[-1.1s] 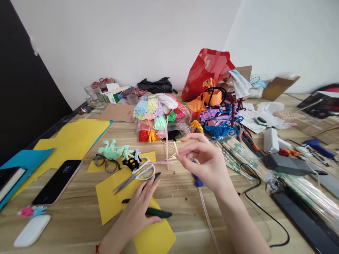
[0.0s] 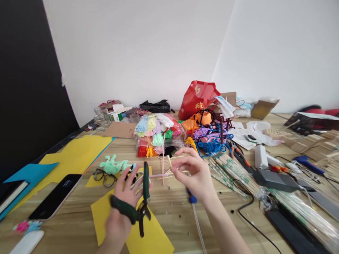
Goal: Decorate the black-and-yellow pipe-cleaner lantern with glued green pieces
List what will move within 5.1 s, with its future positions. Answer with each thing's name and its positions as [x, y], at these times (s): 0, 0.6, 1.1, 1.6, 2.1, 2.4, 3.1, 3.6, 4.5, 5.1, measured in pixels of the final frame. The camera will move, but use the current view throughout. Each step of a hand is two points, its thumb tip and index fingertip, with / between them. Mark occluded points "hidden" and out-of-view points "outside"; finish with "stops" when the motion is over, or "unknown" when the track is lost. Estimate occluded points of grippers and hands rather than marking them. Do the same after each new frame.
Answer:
green-handled wire stripper: [141, 209] [129, 172] [135, 164] [146, 167] [145, 169] [143, 170] [141, 171] [141, 170] [143, 171] [138, 177]
short wooden stick: [170, 162] [159, 172] [154, 177] [154, 176] [154, 177] [155, 179] [156, 176] [156, 177] [156, 177] [148, 187]
left hand: [121, 201]/[127, 166] [99, 152]/[129, 135] [113, 149]/[136, 137] [129, 150]/[148, 137] [131, 153]/[145, 135] [130, 155]/[148, 138] [131, 155]/[140, 142] [132, 150]/[142, 146] [134, 152]/[144, 147] [131, 159]/[143, 148]
right hand: [172, 170]/[171, 166] [162, 177]/[160, 174] [154, 184]/[153, 181] [153, 183]/[154, 181] [155, 183]/[155, 180] [155, 185]/[155, 184] [153, 182]/[156, 182] [153, 183]/[156, 183] [152, 185]/[155, 185] [146, 197]/[151, 194]

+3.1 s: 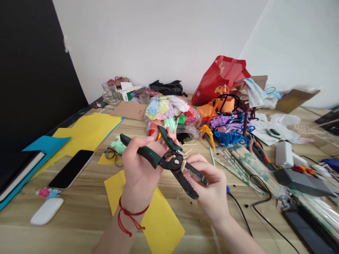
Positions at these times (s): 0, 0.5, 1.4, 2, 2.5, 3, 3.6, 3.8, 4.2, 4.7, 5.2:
green-handled wire stripper: [174, 162] [174, 162] [174, 163] [165, 168] [167, 169] [151, 135] [160, 210] [159, 206] stops
short wooden stick: [183, 167] [182, 168] [181, 167] [170, 177] [170, 178] [183, 165] [185, 164] [187, 163] [192, 165] [189, 163] [188, 157]
left hand: [151, 138]/[161, 123] [152, 132]/[164, 129] [153, 135]/[165, 130] [149, 143]/[161, 131] [154, 143]/[167, 131] [164, 148]/[152, 121] [190, 217]/[175, 175] unknown
right hand: [179, 174]/[183, 175] [178, 175]/[182, 176] [176, 177]/[182, 177] [167, 188]/[175, 187] [166, 186]/[177, 187] [185, 168]/[187, 169] [188, 167]/[188, 166] [190, 167]/[191, 166] [189, 169]/[190, 166] [193, 167]/[196, 168] [191, 160]/[192, 160]

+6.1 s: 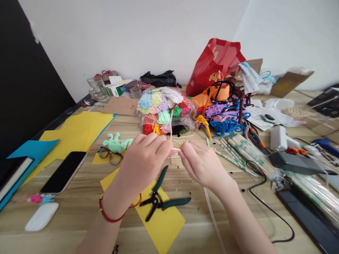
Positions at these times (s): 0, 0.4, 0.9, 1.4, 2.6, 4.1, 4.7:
green-handled wire stripper: [156, 200] [156, 200] [156, 200] [156, 200] [154, 201] [189, 155] [195, 157]
short wooden stick: [176, 150] [179, 147] [179, 146] [179, 144] [153, 126] [186, 149] [195, 155]
left hand: [176, 150]/[166, 154] [181, 148]/[171, 153] [177, 146]/[172, 153] [179, 144]/[173, 152] [159, 130]/[160, 134] [176, 150]/[177, 151] [177, 155]/[185, 157]
right hand: [180, 151]/[183, 162] [187, 149]/[184, 159] [189, 151]/[183, 159] [189, 149]/[182, 155] [166, 215]/[155, 187] [188, 166]/[187, 141] [190, 166]/[192, 142]

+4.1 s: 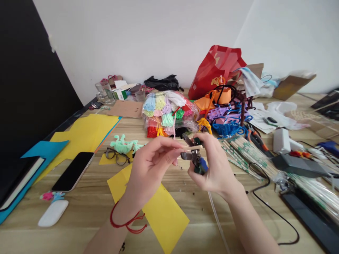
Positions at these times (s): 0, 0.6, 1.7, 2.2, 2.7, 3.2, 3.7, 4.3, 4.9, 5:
green-handled wire stripper: [194, 154] [200, 155] [199, 155] [202, 157] [202, 158] [202, 156] [200, 157] [200, 156] [158, 198] [155, 201]
short wooden stick: [192, 148] [200, 154] [200, 154] [202, 156] [203, 159] [202, 154] [202, 156] [202, 155] [170, 133] [171, 135]
left hand: [183, 149]/[184, 150] [183, 154]/[192, 155] [180, 154]/[196, 157] [182, 156]/[196, 159] [184, 157]/[198, 159] [177, 156]/[193, 157] [178, 154]/[193, 156] [177, 155]/[193, 157] [158, 138]/[164, 137] [160, 139]/[167, 139]
right hand: [193, 165]/[192, 142] [195, 165]/[197, 142] [194, 166]/[196, 142] [195, 166]/[198, 144] [197, 169]/[198, 143] [196, 164]/[198, 144] [195, 167]/[196, 142] [196, 165]/[197, 143] [163, 214]/[159, 192] [160, 222]/[155, 197]

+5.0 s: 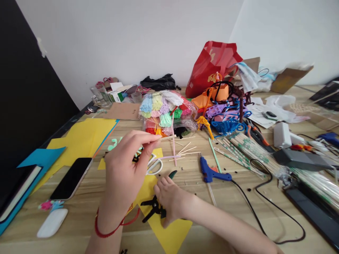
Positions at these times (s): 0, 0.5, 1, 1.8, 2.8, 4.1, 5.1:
green-handled wire stripper: [156, 205] [158, 205] [158, 205] [158, 205] [158, 205] [158, 205] [203, 163]
short wooden stick: [167, 138] [180, 150] [183, 150] [182, 150] [165, 172] [176, 142] [176, 161]
left hand: [156, 143]/[163, 142] [159, 151]/[176, 151] [173, 155]/[182, 151] [176, 151]/[180, 157] [162, 167]/[162, 175] [170, 143]/[177, 141] [172, 162]/[172, 160]
right hand: [162, 225]/[157, 201] [169, 164]/[170, 147] [188, 154]/[179, 150] [194, 155]/[181, 149] [194, 139]/[191, 135] [174, 158]/[176, 142] [202, 175]/[197, 151]

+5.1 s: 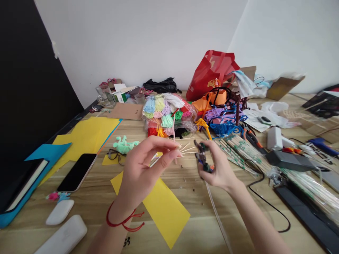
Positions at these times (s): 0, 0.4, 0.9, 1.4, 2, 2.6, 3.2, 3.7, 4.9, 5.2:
green-handled wire stripper: [202, 157] [195, 150] [196, 153] [197, 152] [198, 146] [163, 196] [187, 155] [190, 156] [186, 151] [157, 197]
short wooden stick: [181, 150] [189, 149] [186, 153] [181, 152] [160, 129] [150, 130] [180, 151] [183, 155] hidden hidden
left hand: [177, 151]/[178, 149] [179, 149]/[187, 151] [180, 151]/[190, 152] [174, 150]/[188, 153] [157, 136]/[161, 127] [151, 134]/[147, 124] [174, 151]/[179, 151] [171, 150]/[184, 156] [158, 142]/[164, 139] [142, 132]/[141, 127]
right hand: [200, 169]/[197, 148] [197, 164]/[193, 138] [199, 167]/[192, 142] [201, 158]/[198, 143] [196, 160]/[194, 142] [174, 203]/[163, 185] [186, 169]/[185, 143] [192, 169]/[189, 146] [190, 165]/[188, 146] [165, 208]/[160, 187]

